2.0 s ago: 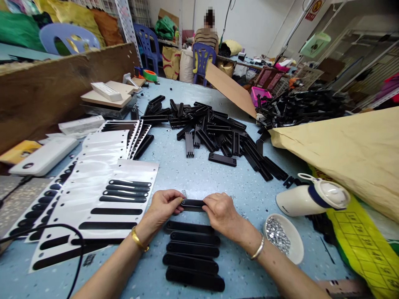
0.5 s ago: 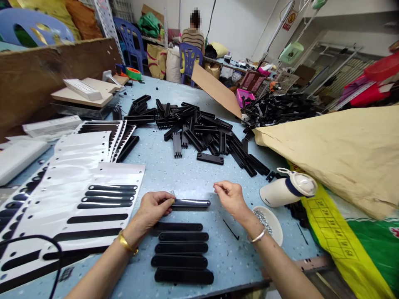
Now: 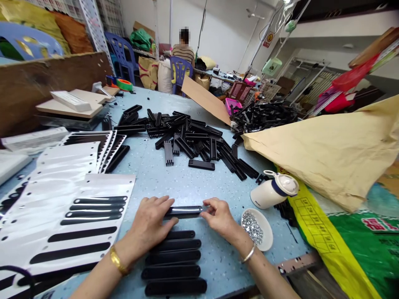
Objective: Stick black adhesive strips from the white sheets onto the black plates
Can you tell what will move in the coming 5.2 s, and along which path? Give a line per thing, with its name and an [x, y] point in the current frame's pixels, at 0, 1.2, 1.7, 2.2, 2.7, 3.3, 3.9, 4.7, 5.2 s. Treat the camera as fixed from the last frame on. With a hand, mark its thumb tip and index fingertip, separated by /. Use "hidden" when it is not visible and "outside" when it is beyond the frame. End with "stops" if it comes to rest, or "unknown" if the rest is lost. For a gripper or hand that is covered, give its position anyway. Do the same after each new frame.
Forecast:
black plate with glossy strip: [183, 212] [171, 216] [171, 216] [171, 216] [169, 216] [174, 219] [175, 216] stops
thin black pick tool: hidden [197, 216] [197, 216] [195, 213] [204, 206] hidden hidden hidden hidden
left hand: [175, 216]/[176, 203] [182, 219]/[187, 219] [183, 220]/[188, 219] [183, 219]/[189, 219] [183, 219]/[190, 218] [174, 215]/[181, 202] [170, 218]/[177, 213] stops
right hand: [205, 213]/[202, 205] [200, 216]/[196, 222] [198, 217]/[195, 223] [194, 214]/[196, 218] [206, 209]/[201, 206] [190, 214]/[192, 218] [189, 209]/[190, 213] stops

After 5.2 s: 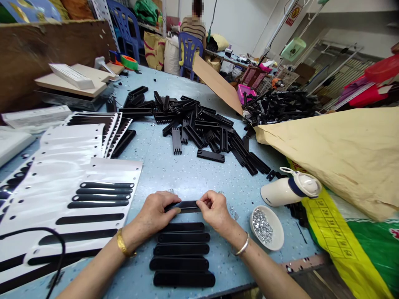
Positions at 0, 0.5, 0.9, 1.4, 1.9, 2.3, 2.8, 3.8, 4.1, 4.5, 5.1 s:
black plate with glossy strip: [183, 207] [182, 209] [186, 221] [188, 220] [189, 227] [173, 236] hidden hidden hidden hidden hidden
bunch of glossy black plates: [181, 252] [181, 252] [181, 252] [184, 253] [188, 260] [178, 275] [179, 265] [194, 259] [172, 296] hidden hidden
left hand: [177, 208]/[183, 203] [181, 207]/[183, 205] [180, 221]/[187, 223] [177, 228]/[189, 215] [170, 258]/[175, 233] outside [182, 291]/[162, 284] [180, 263]/[177, 230] outside/[154, 232] unknown
right hand: [198, 202]/[200, 203] [192, 197]/[198, 207] [198, 207]/[202, 217] [209, 208]/[202, 202] [210, 210]/[202, 216] [167, 248]/[180, 236] [179, 239]/[184, 214] [191, 248]/[196, 230] [175, 285]/[180, 254] unknown

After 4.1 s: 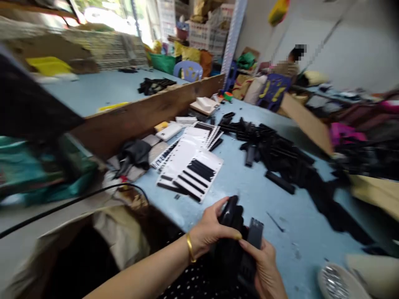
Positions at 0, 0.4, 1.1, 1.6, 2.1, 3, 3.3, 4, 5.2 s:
bunch of glossy black plates: [237, 245] outside hidden hidden hidden hidden hidden hidden hidden
black carbon-pattern plate: [280, 182] [280, 182] [280, 182] [280, 182] [280, 182] [283, 193] [285, 194] [283, 219] [253, 200]
black carbon-pattern plate: hidden hidden hidden hidden hidden [261, 162] [266, 164] [246, 180] [246, 180]
black carbon-pattern plate: hidden hidden hidden hidden hidden [246, 178] [242, 177] [256, 204] [250, 204]
black carbon-pattern plate: hidden hidden hidden hidden hidden [249, 191] [250, 191] [249, 212] [245, 211]
thin black pick tool: [276, 222] [276, 222] [276, 222] [276, 222] [267, 212] hidden hidden [322, 237] [322, 237]
left hand: [240, 237]/[232, 200] outside/[99, 241] [104, 275]/[103, 249] [122, 230]/[121, 223] unknown
right hand: [239, 241]/[240, 230] outside/[101, 267] [127, 245]/[122, 237] [152, 289]/[148, 297] [277, 220]/[272, 214] [292, 192]/[296, 190] [305, 210]/[310, 206] [276, 209]/[282, 212] [268, 213]/[257, 201]

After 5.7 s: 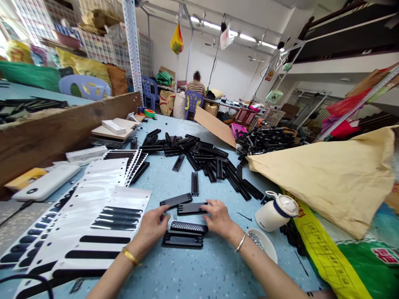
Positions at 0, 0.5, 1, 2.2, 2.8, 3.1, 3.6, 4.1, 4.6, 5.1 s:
black carbon-pattern plate: [192, 208] [189, 218] [191, 220] [191, 220] [191, 220] [191, 220] [191, 220] [191, 220] [188, 246] [187, 248]
black carbon-pattern plate: [176, 200] [182, 198] [188, 206] [189, 213] [189, 213] [189, 213] [189, 213] [189, 213] [189, 238] [187, 240]
black carbon-pattern plate: [195, 184] [195, 184] [195, 184] [191, 190] [188, 207] [190, 208] [190, 208] [190, 208] [190, 231] [188, 232]
black carbon-pattern plate: [189, 227] [189, 227] [189, 227] [189, 227] [189, 227] [189, 227] [189, 227] [189, 227] [188, 256] [185, 258]
black carbon-pattern plate: [183, 240] [183, 240] [183, 240] [183, 240] [183, 240] [183, 241] [187, 239] [188, 234] [187, 266] [184, 270]
left hand: [168, 213]/[170, 207] [171, 204]/[176, 202] [178, 207]/[183, 207] [180, 183]/[178, 182] [180, 205]/[181, 205] [164, 240]/[166, 231] [170, 241]/[172, 241] [174, 207]/[175, 200] [175, 234]/[178, 225] [168, 224]/[172, 217]
right hand: [205, 216]/[201, 207] [204, 222]/[200, 221] [198, 199]/[200, 197] [197, 196]/[197, 196] [199, 204]/[201, 211] [206, 227]/[210, 233] [203, 239]/[203, 239] [215, 202]/[207, 205] [212, 229]/[199, 228] [257, 253]/[255, 244]

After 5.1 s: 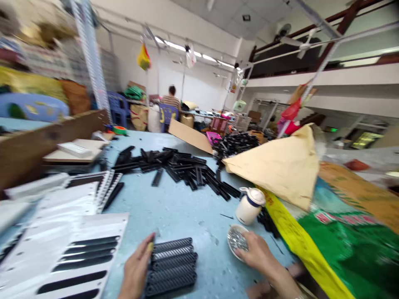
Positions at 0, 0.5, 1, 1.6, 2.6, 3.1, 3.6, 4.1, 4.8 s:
pinch of small silver washers: hidden hidden hidden [234, 233] [201, 250] [173, 262] [176, 258] stops
left hand: [149, 243]/[154, 236] [151, 247]/[158, 240] [152, 242]/[158, 236] [154, 245]/[161, 239] [155, 245]/[161, 235] [146, 260]/[148, 244] [161, 255]/[169, 244] [176, 249]/[181, 252] [160, 253]/[168, 248]
right hand: [238, 246]/[236, 238] [235, 244]/[234, 246] [232, 232]/[233, 226] [232, 234]/[231, 239] [200, 251]/[196, 255] [175, 268]/[170, 264] [185, 242]/[178, 244] [189, 242]/[184, 240] [198, 250]/[185, 241]

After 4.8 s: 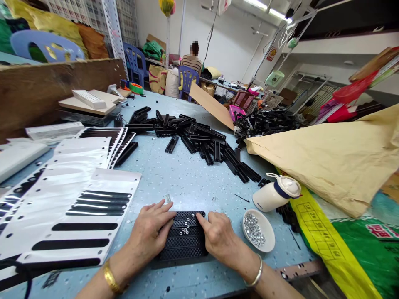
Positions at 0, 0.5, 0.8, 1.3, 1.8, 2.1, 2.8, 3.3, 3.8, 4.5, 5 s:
left hand: [170, 220]/[178, 217] [163, 231]/[173, 219] [154, 233]/[169, 218] [154, 232]/[168, 215] [156, 233]/[167, 215] [159, 231]/[168, 214] [160, 231]/[178, 221] [155, 238]/[175, 223] [142, 245]/[165, 227] [142, 245]/[164, 228] [139, 247]/[163, 228]

